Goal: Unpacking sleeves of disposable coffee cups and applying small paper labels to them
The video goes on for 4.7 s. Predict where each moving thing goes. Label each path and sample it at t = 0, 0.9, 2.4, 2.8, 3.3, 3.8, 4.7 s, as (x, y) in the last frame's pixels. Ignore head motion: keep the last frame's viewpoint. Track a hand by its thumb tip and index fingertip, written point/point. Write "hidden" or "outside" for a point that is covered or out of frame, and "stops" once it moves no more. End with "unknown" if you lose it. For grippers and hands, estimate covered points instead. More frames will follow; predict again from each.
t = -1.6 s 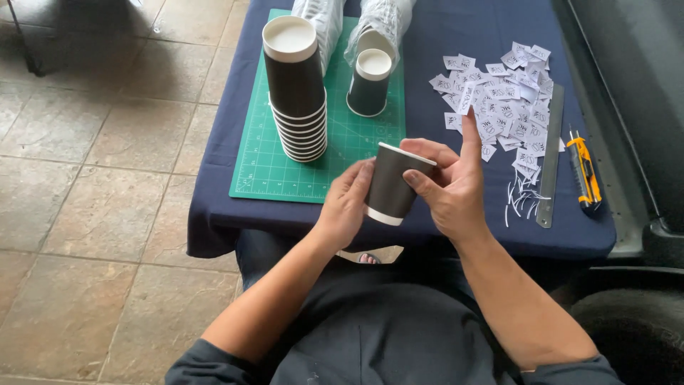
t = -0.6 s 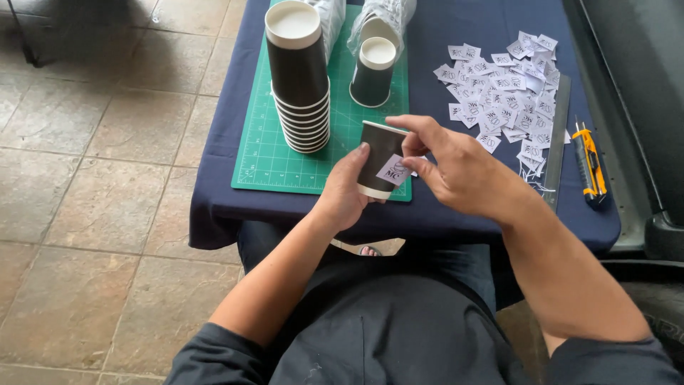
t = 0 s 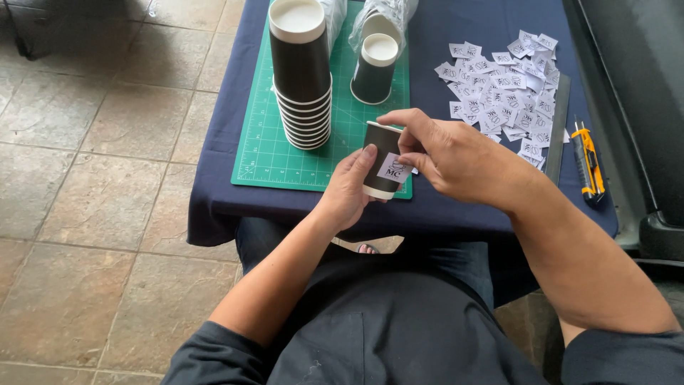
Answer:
black paper cup: (385, 160) (382, 161) (387, 157) (419, 32) (373, 62) stops
small white printed label: (394, 168) (391, 164) (391, 169) (404, 31) (358, 73) stops
left hand: (374, 144)/(390, 156) (370, 141)/(390, 158) (366, 149)/(385, 169) (292, 143)/(297, 134) (289, 128)/(278, 114) (290, 132)/(277, 117) (329, 99)/(265, 45)
right hand: (401, 158)/(385, 122) (395, 157)/(381, 121) (365, 182)/(387, 138) (412, 43)/(453, 2) (425, 61)/(434, 47) (465, 118)/(479, 98) (439, 106)/(453, 99)

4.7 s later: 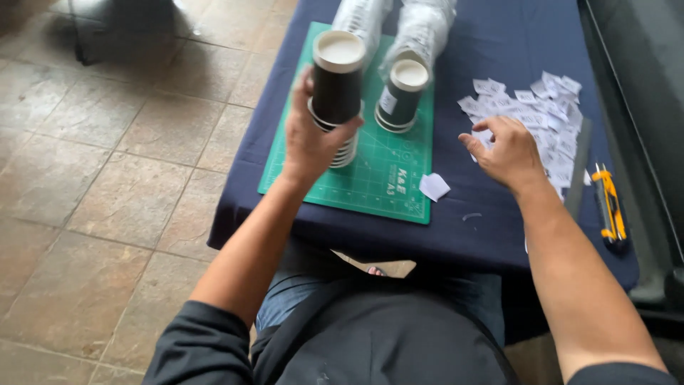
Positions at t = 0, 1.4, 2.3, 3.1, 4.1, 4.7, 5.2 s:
black paper cup: (337, 79) (405, 199) (406, 171) (408, 147) stops
small white printed label: hidden hidden (479, 142) (477, 142) (443, 193) (448, 195) (447, 198)
left hand: (360, 122)/(308, 70) (389, 181)/(409, 185) (407, 169)/(407, 154) (407, 183)/(382, 136) (430, 197)/(431, 199) (436, 211)/(438, 202) (439, 212)/(440, 204)
right hand: (463, 137)/(476, 132) (402, 247)/(401, 215) (475, 146)/(487, 145) (482, 142)/(487, 145) (431, 211)/(437, 205) (443, 210)/(444, 206) (440, 212)/(442, 206)

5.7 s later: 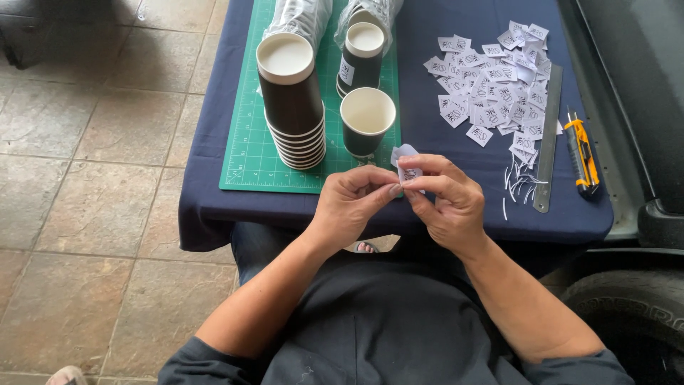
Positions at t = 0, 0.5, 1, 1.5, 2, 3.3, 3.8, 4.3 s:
left hand: (400, 188)/(402, 182) (398, 188)/(401, 182) (398, 187)/(400, 184) (396, 189)/(399, 185) (397, 189)/(399, 185) (396, 189)/(399, 187) (383, 183)/(389, 181) (391, 178)/(397, 183)
right hand: (403, 189)/(405, 184) (402, 188)/(402, 183) (399, 187)/(400, 182) (401, 189)/(401, 183) (402, 189)/(402, 185) (398, 188)/(403, 183) (426, 175)/(423, 181) (417, 180)/(408, 174)

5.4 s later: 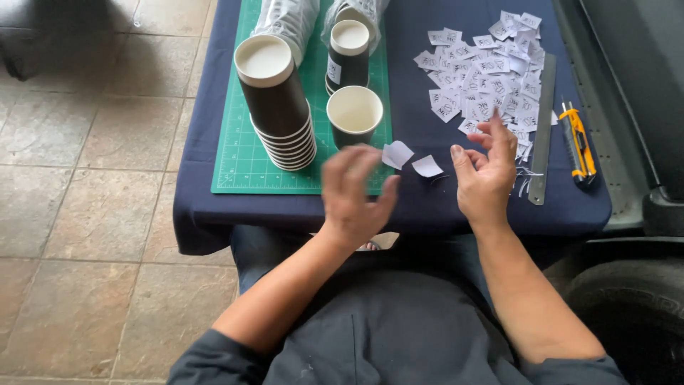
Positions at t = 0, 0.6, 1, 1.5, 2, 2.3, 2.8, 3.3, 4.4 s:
black paper cup: (354, 118) (366, 125) (370, 140) (370, 143) (364, 143) (365, 144) (365, 146) (365, 146) (374, 146)
small white printed label: (498, 107) (459, 77) (440, 135) (379, 155) (372, 150) (372, 148) (374, 150) (372, 151) (370, 159)
left hand: (397, 174)/(380, 148) (370, 123)/(364, 110) (346, 123)/(375, 140) (351, 128)/(377, 146) (339, 127)/(372, 148) (342, 134)/(375, 134) (346, 138)/(377, 132) (349, 131)/(371, 142) (361, 138)/(370, 145)
right hand: (454, 146)/(497, 108) (437, 122)/(469, 86) (451, 131)/(452, 106) (388, 143)/(382, 118) (378, 137)/(373, 113) (379, 136)/(374, 110) (381, 140)/(373, 115) (375, 145)/(370, 121) (382, 151)/(406, 106)

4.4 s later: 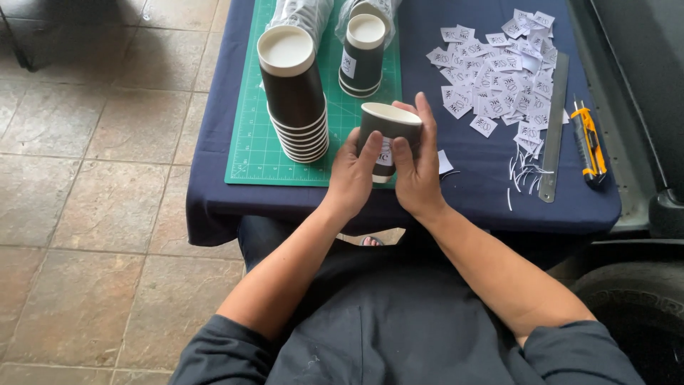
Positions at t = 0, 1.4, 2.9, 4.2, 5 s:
black paper cup: (388, 140) (360, 42) stops
black paper cup: (291, 76) (291, 76) (385, 173) (386, 177) (384, 116)
small white printed label: (384, 152) (348, 48) stops
left hand: (375, 131)/(383, 140) (363, 164)/(374, 151) (338, 192)/(343, 165) (368, 183)/(384, 152) (384, 133)/(380, 111)
right hand: (396, 144)/(421, 100) (352, 35)/outside (377, 205)/(383, 153) (399, 219)/(371, 216) (481, 126)/(499, 124)

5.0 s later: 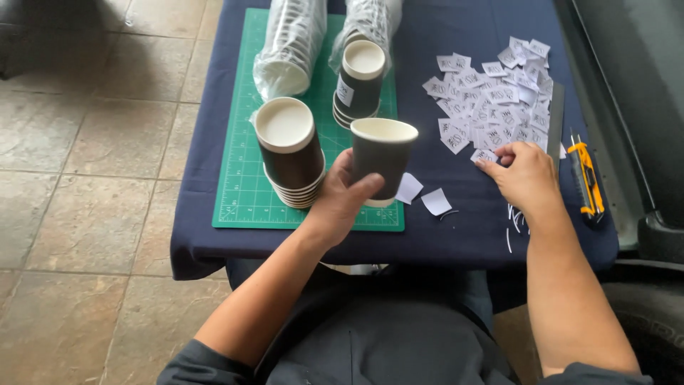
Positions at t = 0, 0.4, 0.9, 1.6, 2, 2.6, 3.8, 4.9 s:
black paper cup: (381, 160) (391, 169) (384, 157) stops
small white printed label: (484, 158) (480, 158) (485, 157) (397, 209) (400, 204) (399, 200) stops
left hand: (380, 179)/(375, 151) (395, 198)/(369, 150) (388, 220)/(358, 174) (383, 210)/(386, 207) (387, 214)/(390, 211) (392, 215)/(391, 207) (390, 215)/(389, 212) (392, 218)/(392, 213)
right hand: (478, 160)/(497, 157) (477, 162)/(490, 167) (478, 166)/(485, 150) (397, 211)/(415, 195) (387, 219)/(394, 216) (393, 221)/(396, 213) stops

